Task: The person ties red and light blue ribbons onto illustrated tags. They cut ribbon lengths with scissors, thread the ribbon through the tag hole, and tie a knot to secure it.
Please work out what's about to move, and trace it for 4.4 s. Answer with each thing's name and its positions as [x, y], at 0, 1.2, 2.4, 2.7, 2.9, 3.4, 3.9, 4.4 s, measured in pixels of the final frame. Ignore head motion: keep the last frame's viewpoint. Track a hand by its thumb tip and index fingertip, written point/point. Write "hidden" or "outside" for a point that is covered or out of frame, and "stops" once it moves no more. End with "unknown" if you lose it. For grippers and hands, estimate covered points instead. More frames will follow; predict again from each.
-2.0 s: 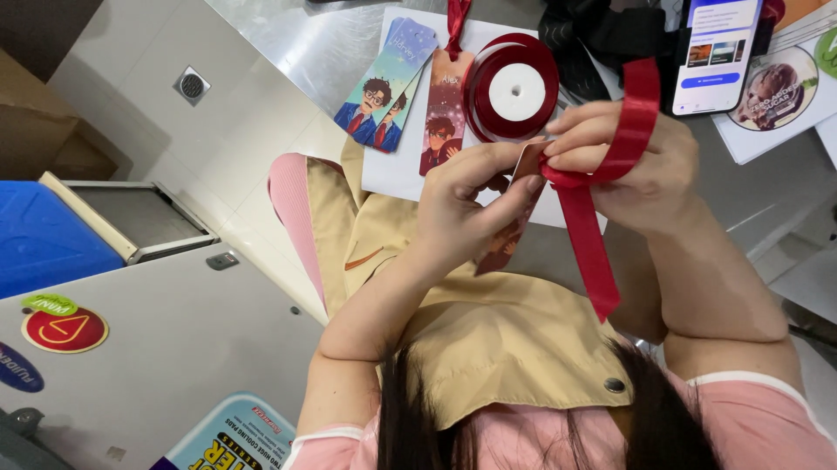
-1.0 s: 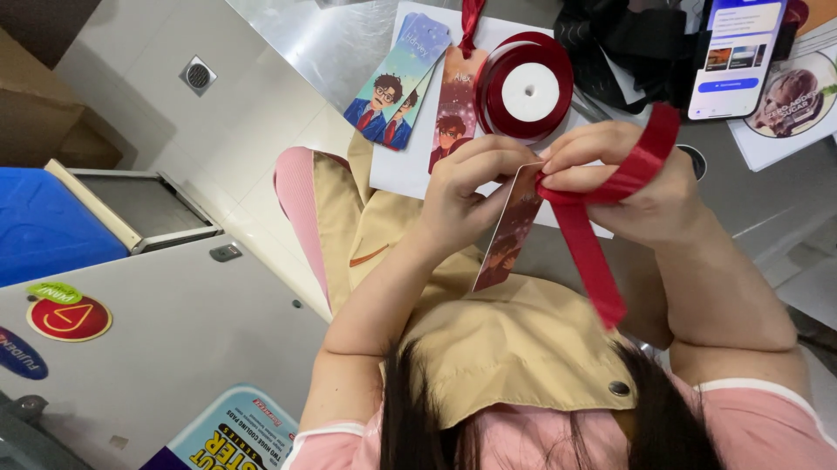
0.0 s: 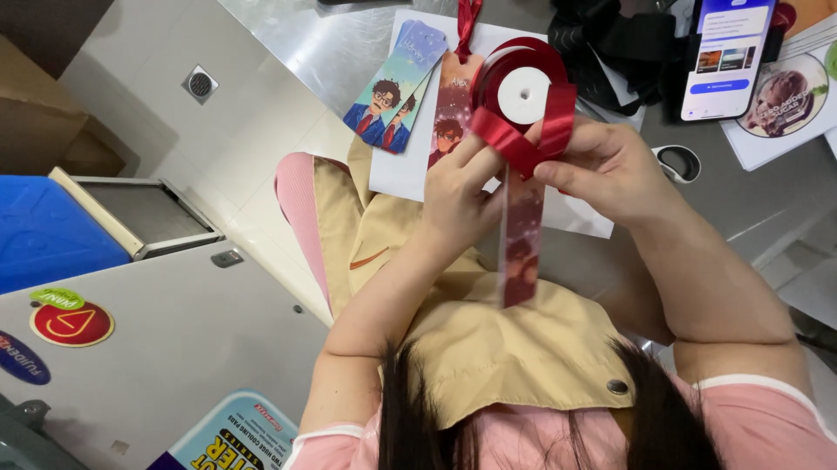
red illustrated bookmark: [522, 238] [539, 202] [540, 201] [534, 200] [534, 203] [547, 208] [547, 222] [549, 218]
cut length of red ribbon: [527, 148] [527, 160] [550, 174] [541, 140] [534, 132] [541, 141] [525, 167] [523, 157]
left hand: [521, 161]/[500, 176] [522, 160]/[528, 152] [508, 143]/[506, 144] [515, 153]/[513, 130] [519, 162]/[516, 153] [526, 183]/[522, 177] [521, 180]/[515, 177] [515, 170]/[511, 168]
right hand: [534, 170]/[529, 149] [532, 175]/[518, 160] [530, 180]/[525, 181] [535, 159]/[532, 149] [530, 154]/[540, 102] [546, 164]/[539, 160] [527, 187]/[534, 191] [530, 167]/[527, 171]

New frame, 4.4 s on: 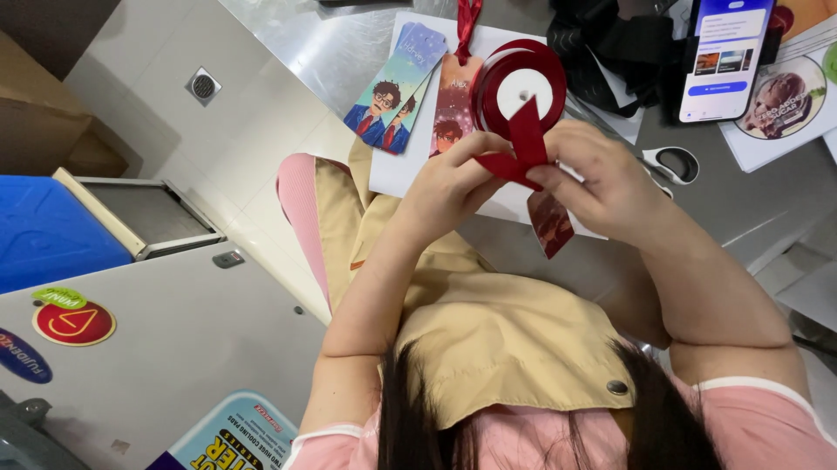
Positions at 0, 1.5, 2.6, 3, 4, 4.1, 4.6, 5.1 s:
red illustrated bookmark: [548, 218] [543, 191] [531, 203] [517, 206] [520, 191] [522, 190] [525, 188] [525, 170]
cut length of red ribbon: [522, 157] [540, 158] [535, 172] [536, 163] [535, 169] stops
left hand: [514, 170]/[510, 168] [529, 188]/[516, 144] [529, 209]/[520, 195] [521, 190]/[512, 180] [499, 169]/[497, 165] [499, 168]/[503, 160] [509, 177]/[505, 170] [498, 174]/[524, 162]
right hand: [529, 167]/[525, 171] [539, 171]/[549, 166] [546, 166]/[557, 163] [547, 162]/[550, 156] [557, 167]/[559, 180] [556, 174]/[563, 181] [544, 170]/[545, 170] [577, 165]/[577, 179]

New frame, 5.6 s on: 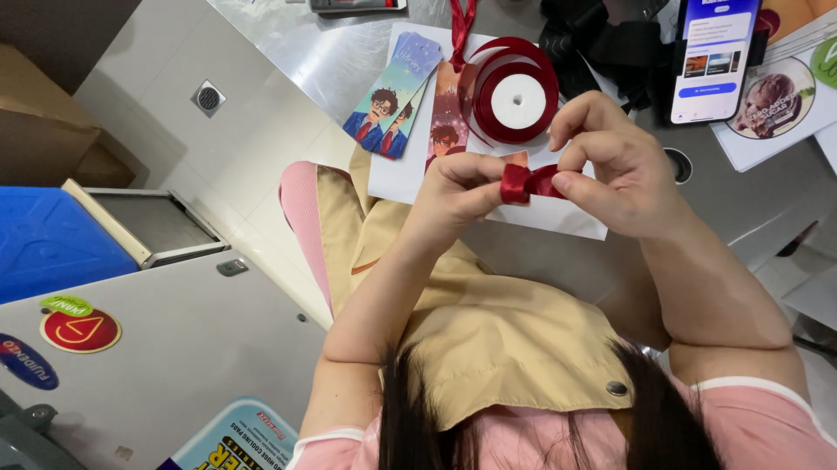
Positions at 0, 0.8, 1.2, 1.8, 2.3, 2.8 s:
red illustrated bookmark: [515, 167] [512, 197] [519, 197] [513, 193] [509, 192] [500, 187]
cut length of red ribbon: [531, 183] [471, 149] [447, 120] [461, 121] [461, 113] [453, 67]
left hand: [520, 187]/[521, 174] [464, 143]/[461, 129] [419, 105]/[409, 86] [469, 121]/[475, 103] [487, 118]/[484, 108] [458, 63]/[468, 73]
right hand: [554, 177]/[570, 189] [504, 214]/[500, 197] [499, 204]/[496, 196] [491, 198]/[494, 191] [489, 198]/[492, 196] [489, 180]/[482, 191]

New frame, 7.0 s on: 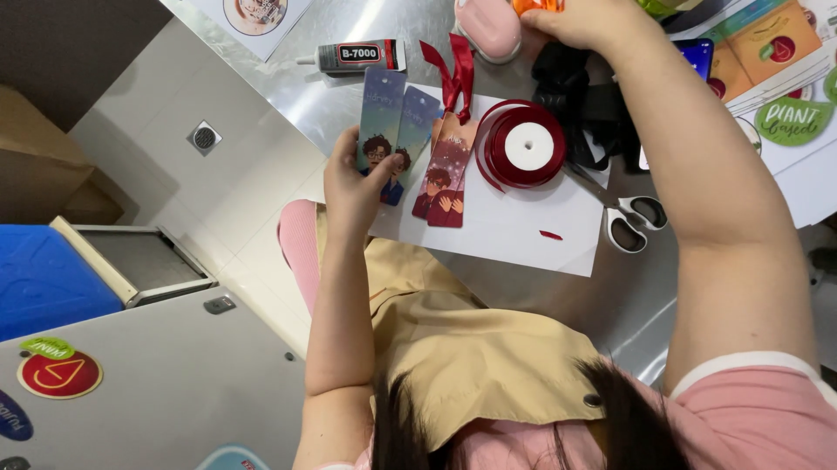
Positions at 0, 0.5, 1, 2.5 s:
pair of blue bookmarks with a boy in glasses: [395, 134] [353, 131] [349, 137] [477, 196]
left hand: [397, 157]/[380, 137] [366, 150]/[344, 135] [360, 158]/[343, 145] [476, 213]/[436, 165]
right hand: [525, 15]/[556, 14] [444, 124]/[431, 97] [429, 143]/[402, 113] [580, 81]/[600, 34]

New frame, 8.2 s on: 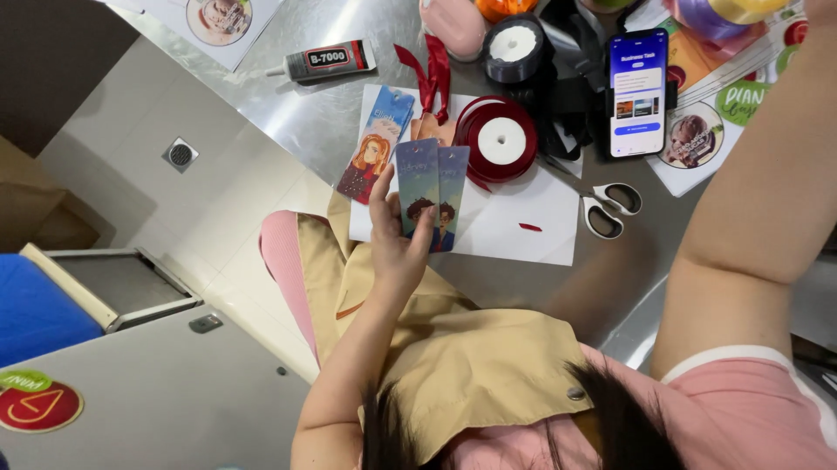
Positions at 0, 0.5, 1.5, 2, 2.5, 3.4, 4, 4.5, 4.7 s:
pair of blue bookmarks with a boy in glasses: [430, 193] [436, 192] [429, 220] stops
light blue ribbon spool: hidden [610, 60] [424, 255] [303, 130] [313, 123] [312, 136] stops
left hand: [432, 211]/[387, 168] [434, 199]/[400, 159] [428, 273]/[415, 240] [297, 117]/[276, 102] [328, 120]/[316, 117] [386, 163]/[405, 188] [359, 181]/[365, 159] stops

